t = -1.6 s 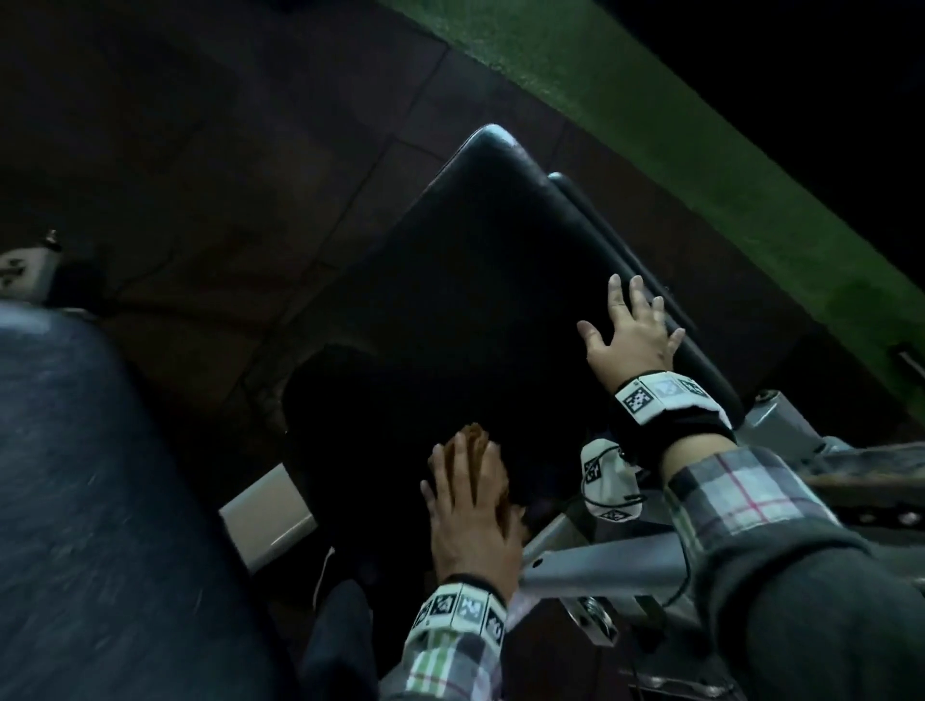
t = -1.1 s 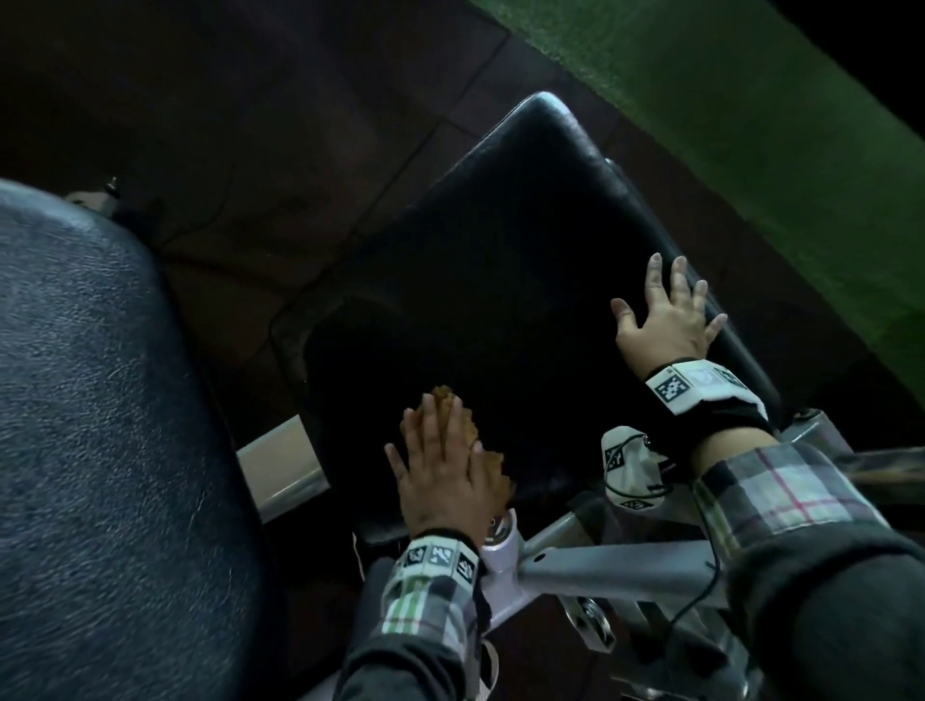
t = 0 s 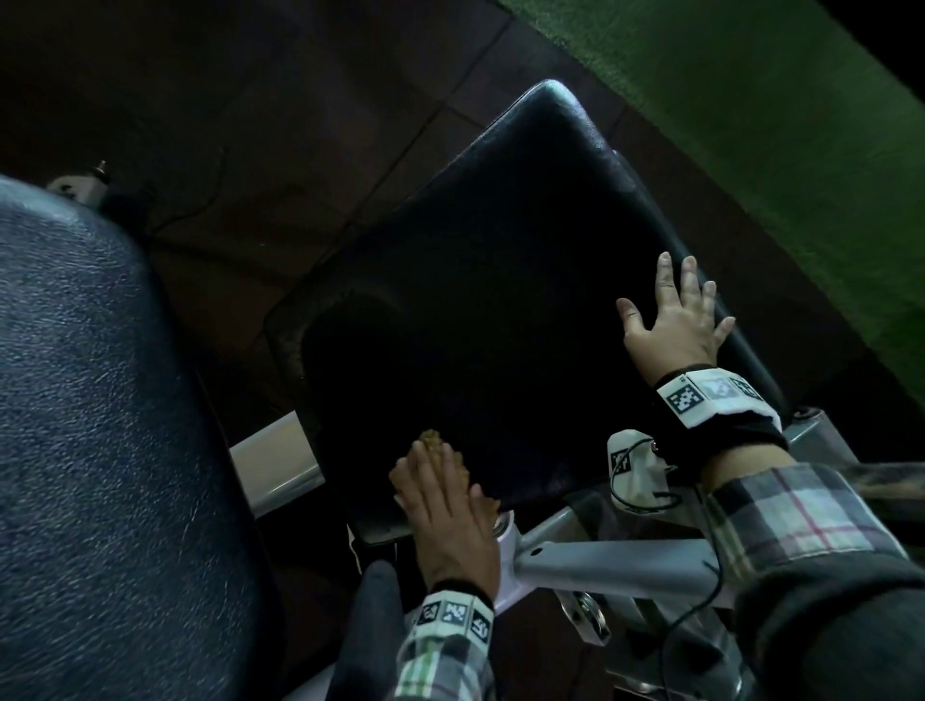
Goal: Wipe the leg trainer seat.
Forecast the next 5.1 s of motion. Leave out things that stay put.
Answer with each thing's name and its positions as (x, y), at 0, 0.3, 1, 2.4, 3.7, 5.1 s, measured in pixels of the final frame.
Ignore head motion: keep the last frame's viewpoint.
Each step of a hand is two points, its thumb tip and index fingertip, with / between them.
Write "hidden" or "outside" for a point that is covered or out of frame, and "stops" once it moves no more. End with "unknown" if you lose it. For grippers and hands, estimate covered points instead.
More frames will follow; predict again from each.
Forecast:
yellow-brown cleaning cloth: (442, 474) (429, 432) (437, 428) (412, 379) (385, 299) (364, 308)
left hand: (472, 484)/(441, 451) (440, 421)/(405, 385) (460, 427)/(429, 385) (429, 364)/(402, 334) (401, 290)/(387, 265) (381, 294)/(362, 272)

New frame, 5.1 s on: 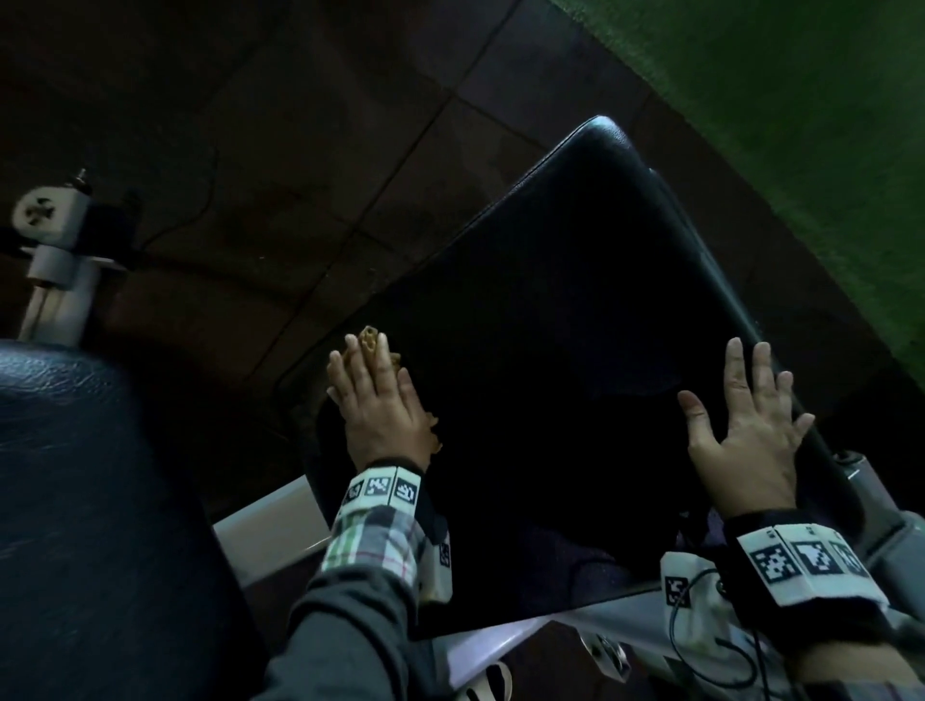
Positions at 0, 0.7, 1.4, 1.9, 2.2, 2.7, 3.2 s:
yellow-brown cleaning cloth: (384, 383) (338, 400) (356, 394) (339, 438) (389, 439) (377, 487) (343, 490)
left hand: (405, 371)/(381, 337) (362, 395)/(332, 378) (387, 388)/(357, 361) (346, 423)/(314, 408) (405, 426)/(373, 397) (410, 486)/(376, 461) (347, 476)/(310, 460)

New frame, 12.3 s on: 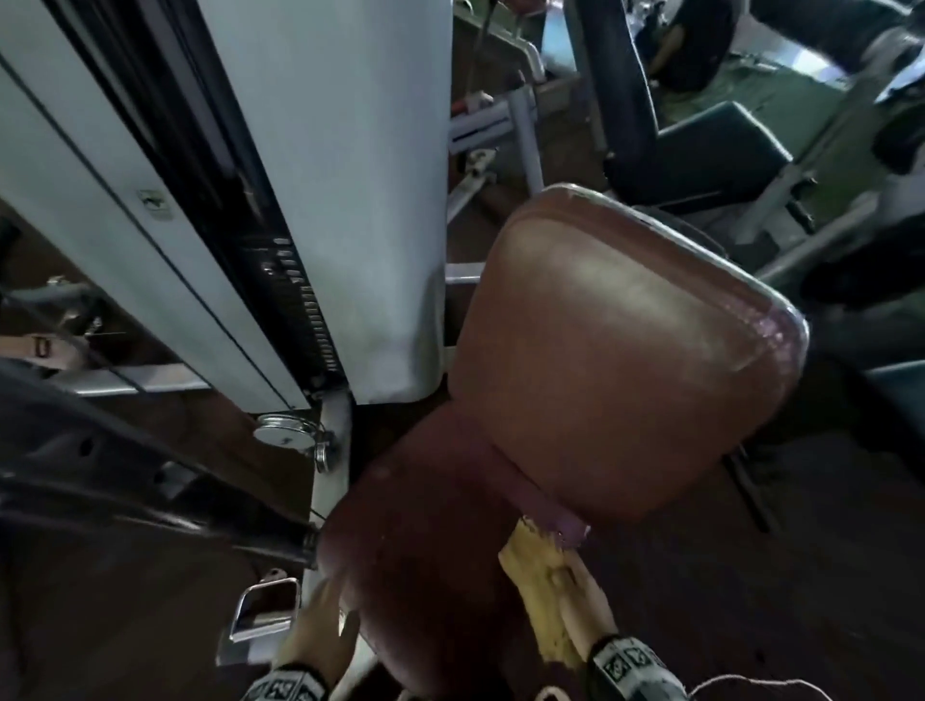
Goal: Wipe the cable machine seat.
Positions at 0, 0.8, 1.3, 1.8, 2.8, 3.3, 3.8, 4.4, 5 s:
yellow-brown cleaning cloth: hidden (533, 535) (551, 524) (513, 518) (547, 507) (536, 510) (495, 482) (487, 473) (484, 475)

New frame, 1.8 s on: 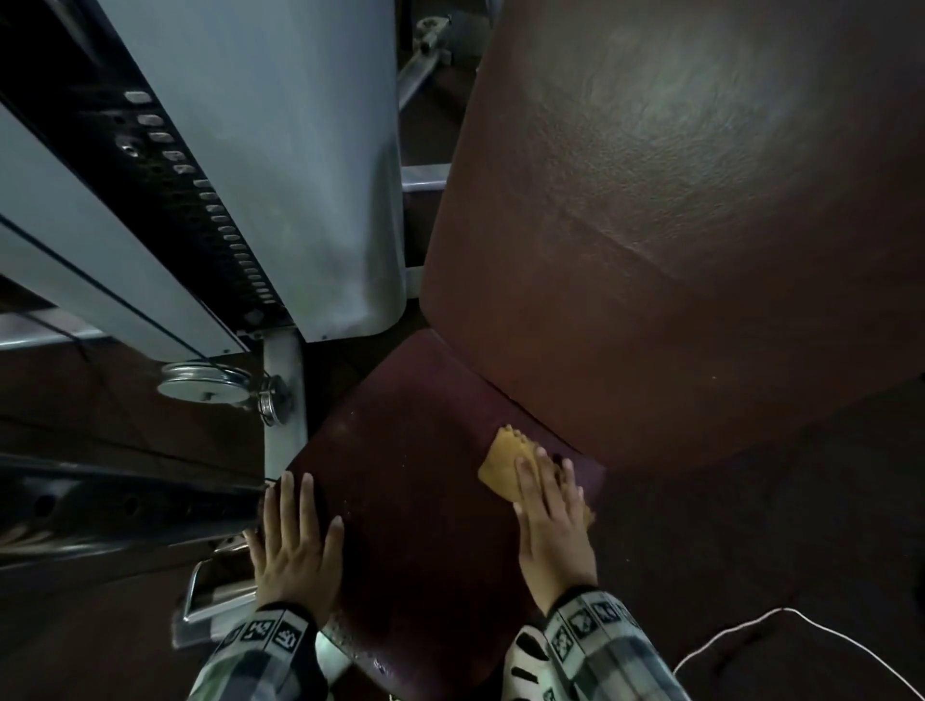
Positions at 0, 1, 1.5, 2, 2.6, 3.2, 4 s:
yellow-brown cleaning cloth: (520, 470) (560, 450) (547, 456) (493, 426) (482, 417) (478, 420) (425, 400)
left hand: (336, 522)/(299, 472) (338, 520)/(301, 471) (340, 524)/(293, 475) (331, 525)/(284, 478) (331, 523)/(285, 478) (327, 525)/(287, 476) (318, 532)/(279, 483)
right hand: (526, 503)/(524, 454) (569, 468)/(576, 441) (545, 482)/(557, 453) (487, 452)/(484, 412) (477, 439)/(476, 390) (475, 455)/(477, 399) (438, 433)/(421, 383)

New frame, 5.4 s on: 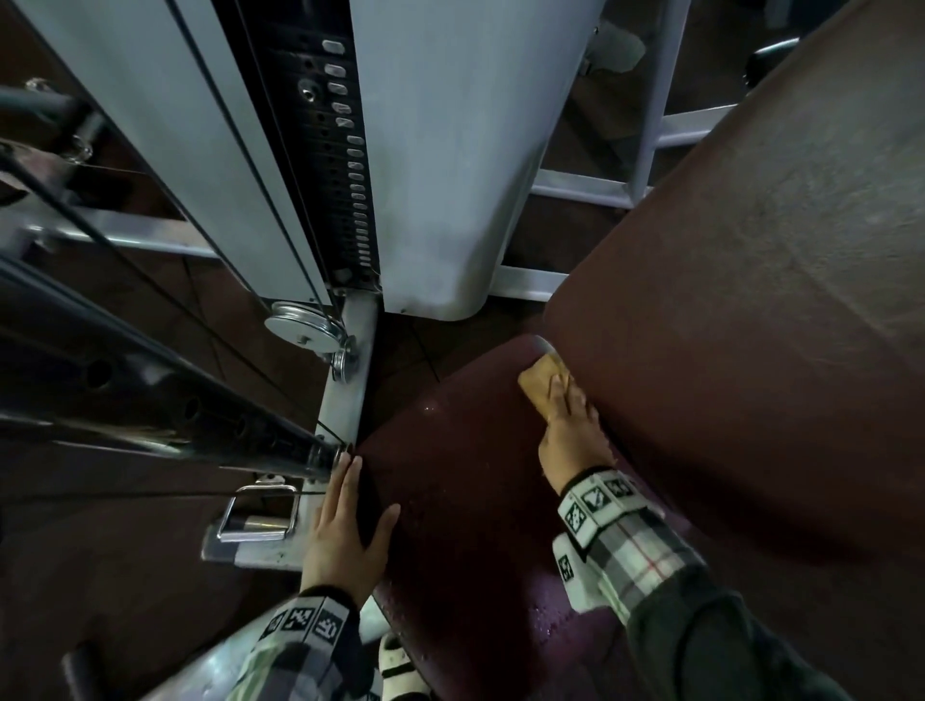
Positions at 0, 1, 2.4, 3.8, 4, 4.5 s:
yellow-brown cleaning cloth: (551, 389) (493, 376) (482, 475) (528, 502) (582, 499) (530, 491)
right hand: (552, 429)/(560, 375) (493, 405)/(461, 359) (511, 541)/(458, 477) (553, 553)/(500, 491) (601, 543)/(567, 483) (548, 530)/(522, 467)

